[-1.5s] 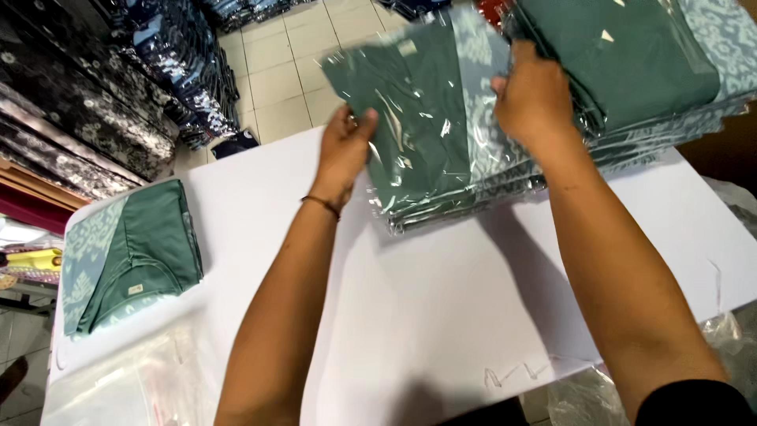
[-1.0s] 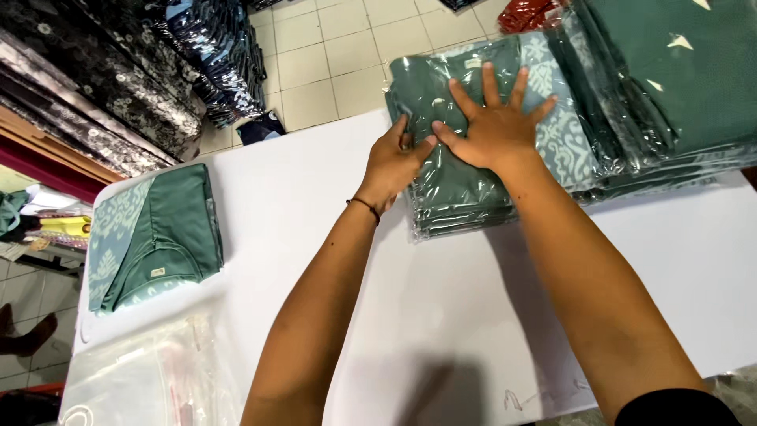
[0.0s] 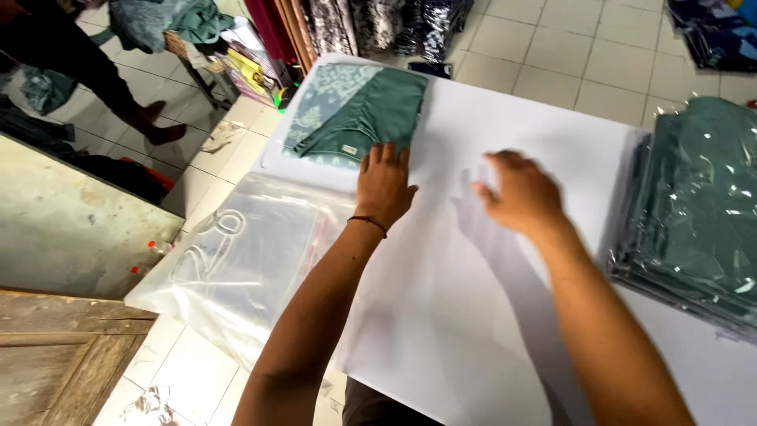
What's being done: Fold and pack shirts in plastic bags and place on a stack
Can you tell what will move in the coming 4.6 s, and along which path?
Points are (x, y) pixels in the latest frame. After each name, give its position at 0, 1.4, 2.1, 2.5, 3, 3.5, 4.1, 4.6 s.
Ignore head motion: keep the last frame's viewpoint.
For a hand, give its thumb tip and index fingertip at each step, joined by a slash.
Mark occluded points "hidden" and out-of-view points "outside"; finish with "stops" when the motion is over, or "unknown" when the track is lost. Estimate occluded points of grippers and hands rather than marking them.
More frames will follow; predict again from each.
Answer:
folded green patterned shirt: (357, 115) (405, 136) (439, 171) (477, 220) (472, 226) (475, 240) (475, 260) (477, 234)
left hand: (415, 192)/(405, 153) (406, 188)/(420, 175) (357, 175)/(382, 177) (397, 167)/(398, 153) (445, 227)/(400, 224) (465, 251)/(405, 233) (462, 246)/(400, 242) (488, 312)/(460, 263)
right hand: (479, 189)/(485, 157) (478, 156)/(411, 161) (460, 191)/(467, 191) (512, 320)/(507, 316) (513, 217)/(533, 216) (503, 245)/(516, 228) (514, 251)/(502, 247) (444, 226)/(488, 206)

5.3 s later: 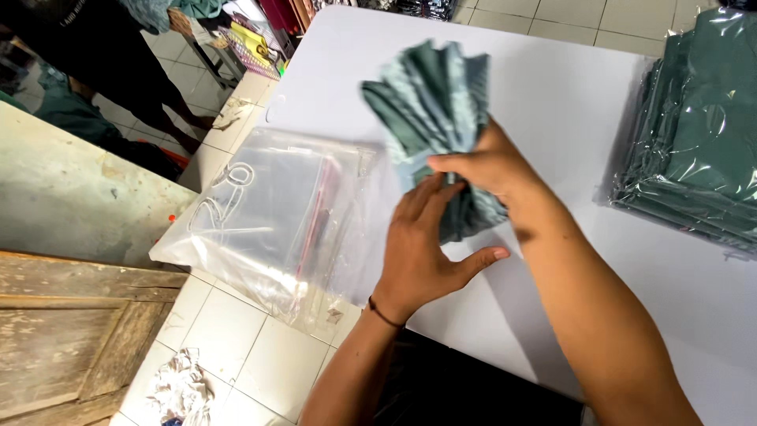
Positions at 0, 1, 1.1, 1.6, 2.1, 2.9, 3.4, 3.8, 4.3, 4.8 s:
folded green patterned shirt: (440, 144) (513, 193) (513, 192) (511, 195) (510, 196) (514, 196) (515, 199) (506, 195) (601, 205) (618, 229)
clear plastic bag: hidden hidden hidden (295, 215) (290, 213) (292, 208) (295, 209) (319, 203) (440, 188) (480, 160)
left hand: (503, 254)/(462, 183) (326, 232)/(309, 221) (340, 232)/(306, 221) (318, 232)/(318, 225) (305, 233)/(312, 225) (321, 222)/(311, 228) (319, 216)/(309, 216) (345, 199)/(339, 202) (467, 103)/(465, 76) (537, 102)/(567, 67)
right hand: (428, 163)/(435, 132) (498, 214)/(511, 172) (498, 214)/(510, 173) (504, 212)/(518, 170) (508, 218)/(519, 182) (504, 217)/(515, 181) (505, 219)/(517, 179) (498, 215)/(517, 167) (587, 216)/(609, 178) (614, 239)/(637, 198)

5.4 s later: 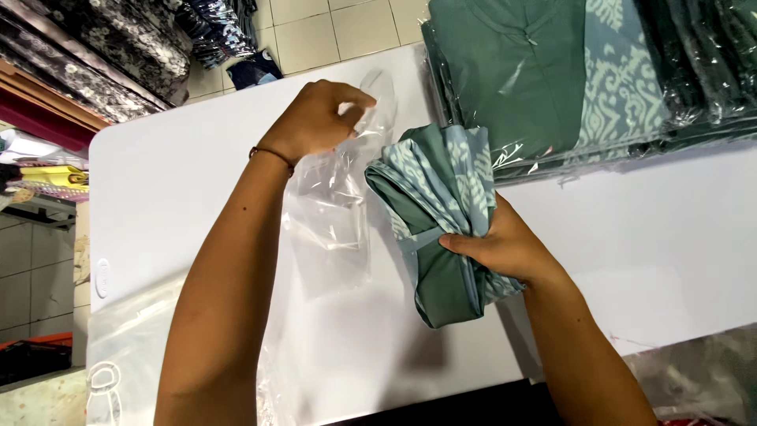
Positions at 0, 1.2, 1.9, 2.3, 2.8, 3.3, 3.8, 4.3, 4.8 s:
folded green patterned shirt: (444, 222) (447, 233) (462, 269) (465, 270) (431, 274) (420, 285) (456, 274) (422, 232) (450, 226)
clear plastic bag: (337, 189) (313, 160) (333, 172) (334, 204) (344, 208) (323, 217) (338, 250) (401, 199) (430, 173)
left hand: (356, 107)/(375, 111) (383, 219)/(400, 162) (379, 237)/(385, 225) (403, 258)/(401, 219) (399, 285)/(410, 229) (360, 231)/(374, 189) (363, 269)/(402, 218) (458, 279)/(519, 249) (385, 308)/(322, 279)
right hand: (443, 236)/(448, 187) (460, 253)/(453, 191) (476, 286)/(474, 225) (479, 300)/(480, 232) (466, 310)/(446, 253) (458, 313)/(421, 265) (475, 289)/(456, 230) (453, 284)/(444, 274) (464, 280)/(468, 239)

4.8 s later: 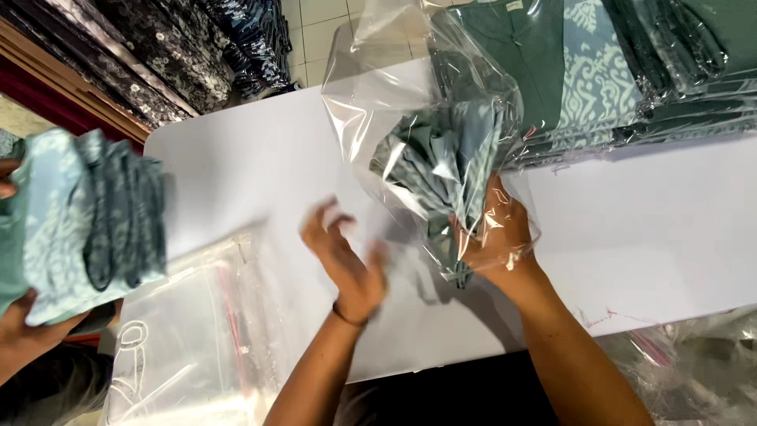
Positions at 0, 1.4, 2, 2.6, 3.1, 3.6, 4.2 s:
folded green patterned shirt: (444, 183) (441, 217) (423, 196) (411, 189) (395, 187) (418, 172) (415, 181)
clear plastic bag: (426, 136) (435, 174) (420, 147) (413, 159) (401, 171) (421, 179) (416, 181)
left hand: (382, 237)/(329, 208) (366, 203)/(420, 198) (402, 214)/(415, 199) (378, 268)/(359, 227) (500, 225)/(468, 243) (445, 288)/(460, 270) (333, 187)/(339, 166)
right hand: (457, 234)/(459, 194) (438, 245)/(467, 189) (439, 229)/(447, 186) (430, 232)/(429, 201) (425, 233)/(425, 184) (439, 217)/(446, 150) (437, 217)/(457, 145)

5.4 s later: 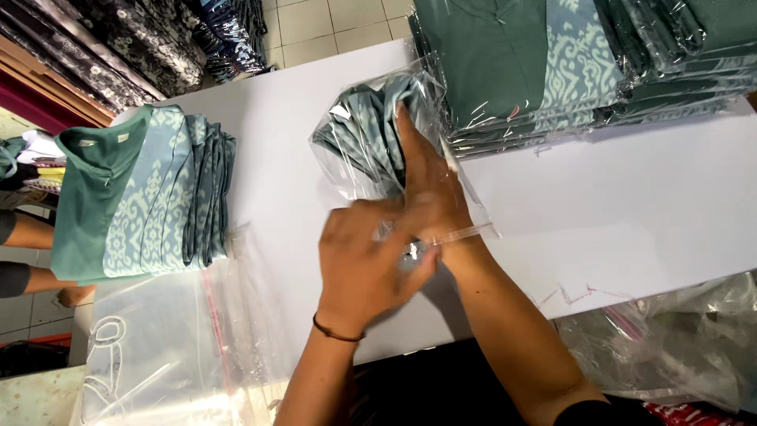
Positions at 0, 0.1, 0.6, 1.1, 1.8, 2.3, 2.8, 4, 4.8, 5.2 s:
folded green patterned shirt: (381, 148) (379, 149) (365, 153) (350, 114) (348, 155) (358, 156) (369, 169) (372, 176) (376, 183) (376, 182)
clear plastic bag: (396, 160) (394, 161) (389, 177) (402, 156) (365, 161) (369, 162) (374, 172) (374, 179) stops
left hand: (437, 252)/(427, 211) (440, 222)/(438, 226) (506, 291)/(510, 259) (316, 162)/(369, 146) (452, 198)/(476, 169) (438, 213)/(480, 202) (433, 197)/(450, 204) (478, 182)/(481, 193) (485, 193)/(489, 203) (487, 196)/(492, 205)
right hand: (387, 201)/(400, 109) (392, 197)/(398, 113) (396, 195)/(382, 117) (372, 148)/(397, 66) (369, 176)/(346, 103) (381, 187)/(368, 110) (403, 171)/(386, 142) (365, 181)/(395, 121) (351, 154)/(370, 125) (373, 156)/(365, 139)

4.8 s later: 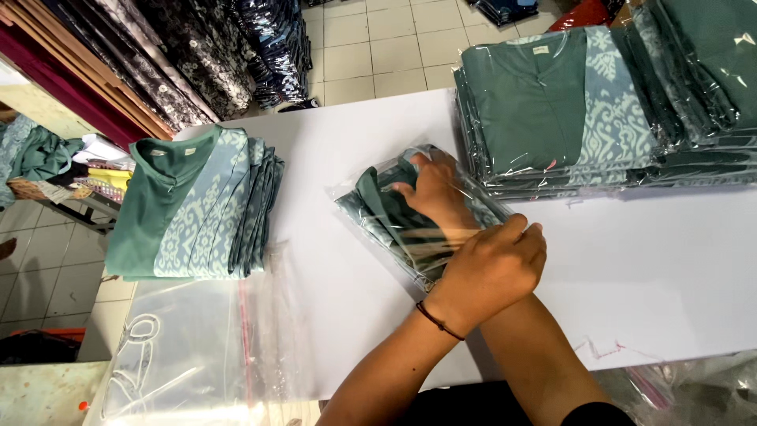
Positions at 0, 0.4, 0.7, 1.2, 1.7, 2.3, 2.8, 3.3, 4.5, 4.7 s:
folded green patterned shirt: (414, 213) (414, 212) (415, 214) (418, 208) (422, 212) (409, 226) (414, 229) (393, 216) (388, 219) (385, 228)
clear plastic bag: (420, 213) (419, 212) (420, 214) (423, 210) (426, 215) (406, 231) (421, 242) (398, 229) (394, 234) (390, 243)
left hand: (530, 233)/(534, 242) (533, 236)/(538, 244) (534, 239)/(536, 246) (532, 234)/(532, 248) (510, 248)/(515, 261) (464, 279)/(466, 291) (337, 195)/(332, 215) (313, 190)/(311, 203) (411, 142)/(405, 132) (422, 154)/(418, 149)
right hand: (394, 183)/(414, 159) (414, 187)/(408, 171) (408, 206)/(413, 168) (406, 207)/(421, 158) (390, 203)/(390, 177) (336, 229)/(324, 206) (364, 265)/(351, 218) (380, 286)/(357, 258) (386, 240)/(408, 189) (386, 249)/(403, 196)

